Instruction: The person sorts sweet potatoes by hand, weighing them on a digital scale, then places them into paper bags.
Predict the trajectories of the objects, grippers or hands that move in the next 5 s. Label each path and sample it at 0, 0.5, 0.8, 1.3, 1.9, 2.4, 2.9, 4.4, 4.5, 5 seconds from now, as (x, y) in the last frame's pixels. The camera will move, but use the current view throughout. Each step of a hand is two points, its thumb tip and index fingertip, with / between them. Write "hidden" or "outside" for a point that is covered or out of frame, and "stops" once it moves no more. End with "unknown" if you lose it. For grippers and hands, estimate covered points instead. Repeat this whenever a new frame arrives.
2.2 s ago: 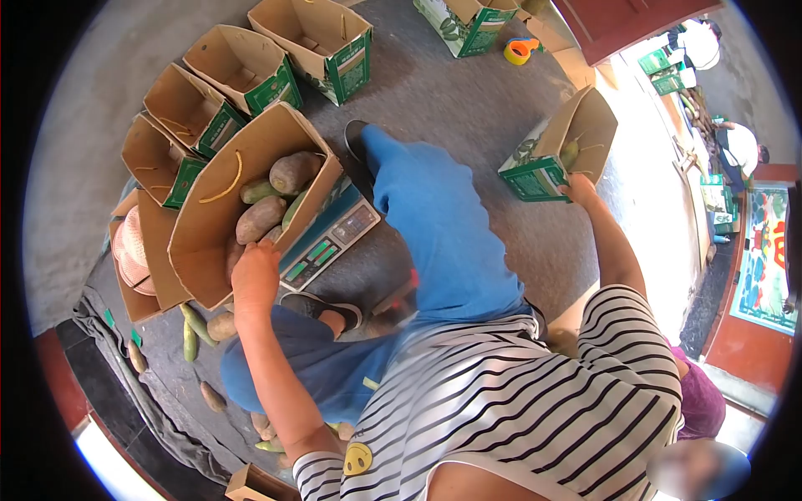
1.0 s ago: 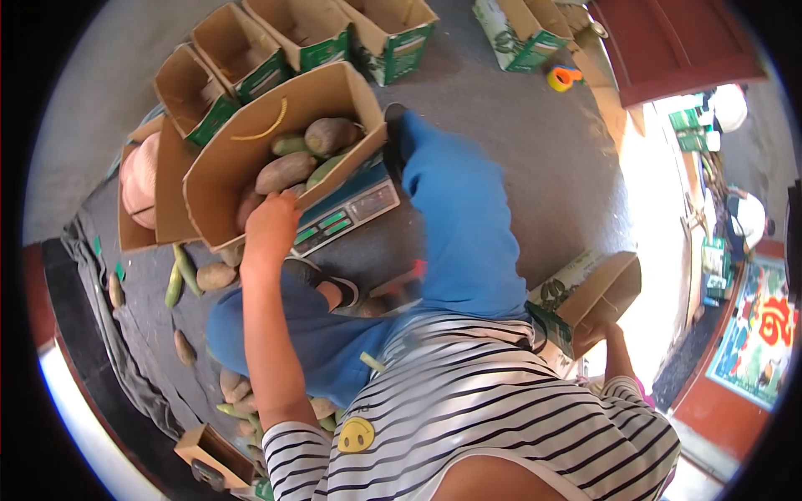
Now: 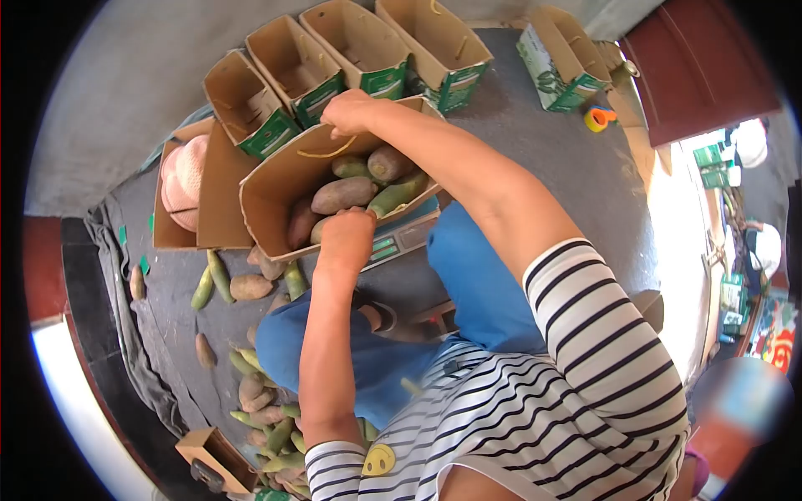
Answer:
green cardboard gift box full of sweet potatoes: (336, 175) (519, 168) (581, 222) (589, 286) (589, 285) (589, 285) (589, 285) hidden hidden hidden
green cardboard gift box with yellow handles: hidden hidden (728, 254) (728, 254) (668, 235) (407, 89) (336, 184) (313, 203) (311, 202) (316, 197)
purple sweet potato: hidden hidden hidden hidden hidden hidden (259, 329) (300, 339) (301, 337) (310, 345)
left hand: (360, 230)/(364, 225) (498, 189)/(494, 189) (557, 207)/(560, 195) (446, 187)/(445, 178) (420, 203)/(414, 191) (415, 239)/(406, 228) (406, 247)/(408, 240) (316, 346)/(302, 355) (315, 340)/(298, 355) (304, 346)/(311, 341)
right hand: (335, 141)/(335, 127) (559, 160)/(563, 155) (604, 246)/(606, 250) (624, 307)/(627, 311) (699, 241)/(696, 234) (513, 148)/(498, 131) (424, 187)/(403, 181) (383, 209)/(374, 201) stops

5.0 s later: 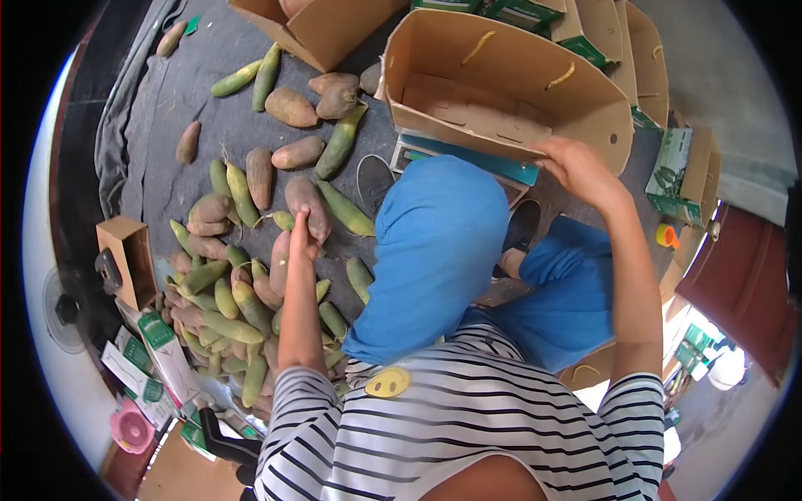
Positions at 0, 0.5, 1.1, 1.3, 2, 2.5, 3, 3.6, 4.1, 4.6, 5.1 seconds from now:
green cardboard gift box with yellow handles: (504, 93) (524, 96) (552, 112) (561, 114) (558, 112) (566, 107) (567, 104) (562, 103) (526, 101) (510, 97) (509, 95)
green cardboard gift box with yellow handles: hidden hidden (684, 324) (684, 324) (645, 274) (668, 182) (672, 149) (666, 134) (669, 142) stops
purple sweet potato: (307, 208) (462, 60) (494, 101) stops
long green sweet potato: hidden hidden hidden hidden hidden hidden hidden hidden (272, 274) (268, 229) (265, 230)
left hand: (306, 208)/(313, 206) (465, 105)/(438, 35) (483, 130)/(467, 107) (485, 133)/(464, 116) (475, 129)/(457, 112) (477, 127)/(463, 111) (482, 130)/(466, 109) (481, 134)/(467, 113) (469, 127)/(460, 99) (278, 236)/(262, 229) (276, 231)/(255, 218)
right hand: (540, 163)/(533, 147) (543, 165)/(535, 150) (541, 167)/(540, 159) (578, 174)/(576, 153) (623, 275)/(629, 270) (639, 196)/(645, 196) (663, 162)/(666, 158) (652, 147)/(659, 144) (582, 194)/(586, 157) (544, 158)/(539, 132) (544, 162)/(541, 145)

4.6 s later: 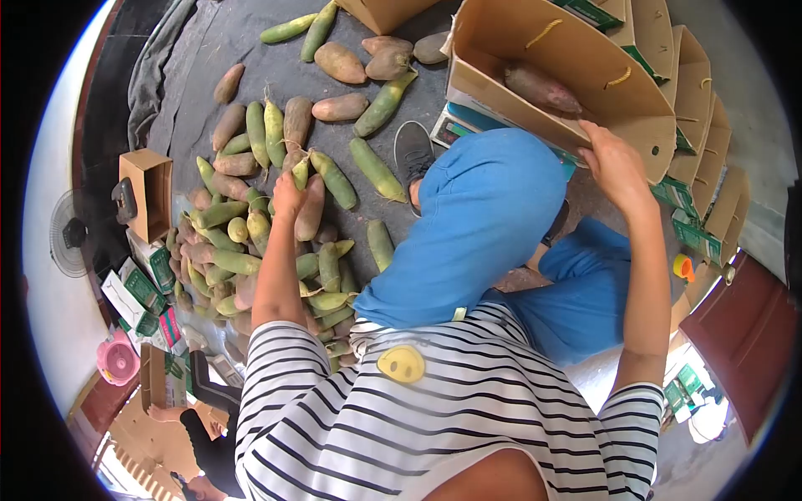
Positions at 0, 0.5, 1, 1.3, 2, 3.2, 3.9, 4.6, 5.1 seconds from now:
green cardboard gift box with yellow handles: (564, 85) (563, 83) (589, 90) (570, 91) (562, 84) (593, 103) (588, 98) stops
green cardboard gift box with yellow handles: hidden hidden hidden hidden hidden (656, 368) (600, 362) (686, 268) (699, 254)
long green sweet potato: (296, 177) (293, 177) (507, 20) (545, 118) stops
brown sweet potato: (309, 208) (309, 208) (309, 204) (309, 201) (308, 197) (494, 89) (480, 68) stops
left hand: (305, 184)/(291, 175) (304, 178)/(286, 163) (562, 62)/outside (468, 45)/(456, 8) (316, 218)/(294, 207) (547, 90)/(558, 63) (517, 109)/(529, 101) stops
right hand: (587, 151)/(586, 125) (586, 156)/(586, 138) (586, 155)/(591, 151) (581, 157)/(586, 150) (583, 155)/(583, 141) (579, 158)/(574, 158) (622, 352)/(630, 370) (666, 271)/(672, 272) (680, 245)/(684, 245)

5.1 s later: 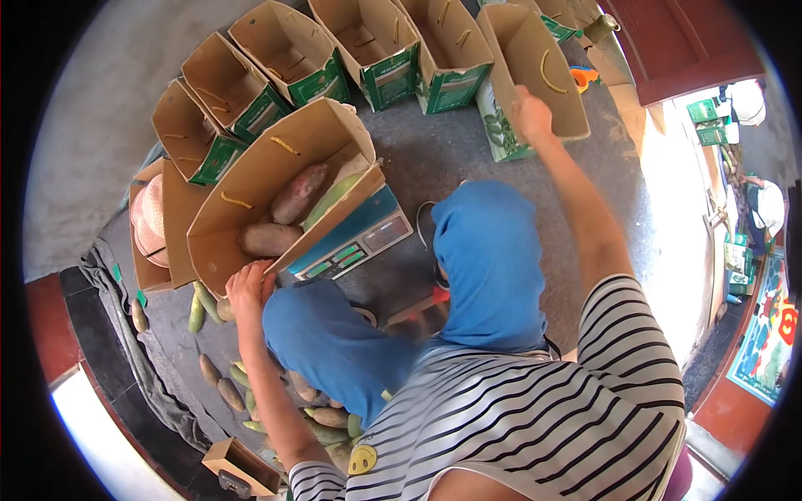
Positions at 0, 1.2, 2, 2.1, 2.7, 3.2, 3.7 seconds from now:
green cardboard gift box with yellow handles: (283, 194) (281, 199) (284, 195) (285, 194) (264, 212) (254, 268) (265, 232)
green cardboard gift box with yellow handles: (531, 83) (513, 72) (522, 59) (522, 58) (487, 58) (280, 212) (280, 212)
greenish sweet potato: hidden hidden hidden hidden hidden (346, 401) (283, 390)
left hand: (270, 276)/(266, 263) (269, 275)/(264, 262) (269, 274)/(264, 262) (269, 273)/(265, 260) (264, 277)/(255, 259) (353, 394)/(345, 399) (285, 394)/(269, 400)
right hand: (515, 103)/(519, 95) (503, 113)/(513, 100) (525, 94)/(528, 88) (519, 82)/(524, 78) (494, 64)/(496, 50) (326, 247)/(301, 224) (318, 234)/(309, 222)

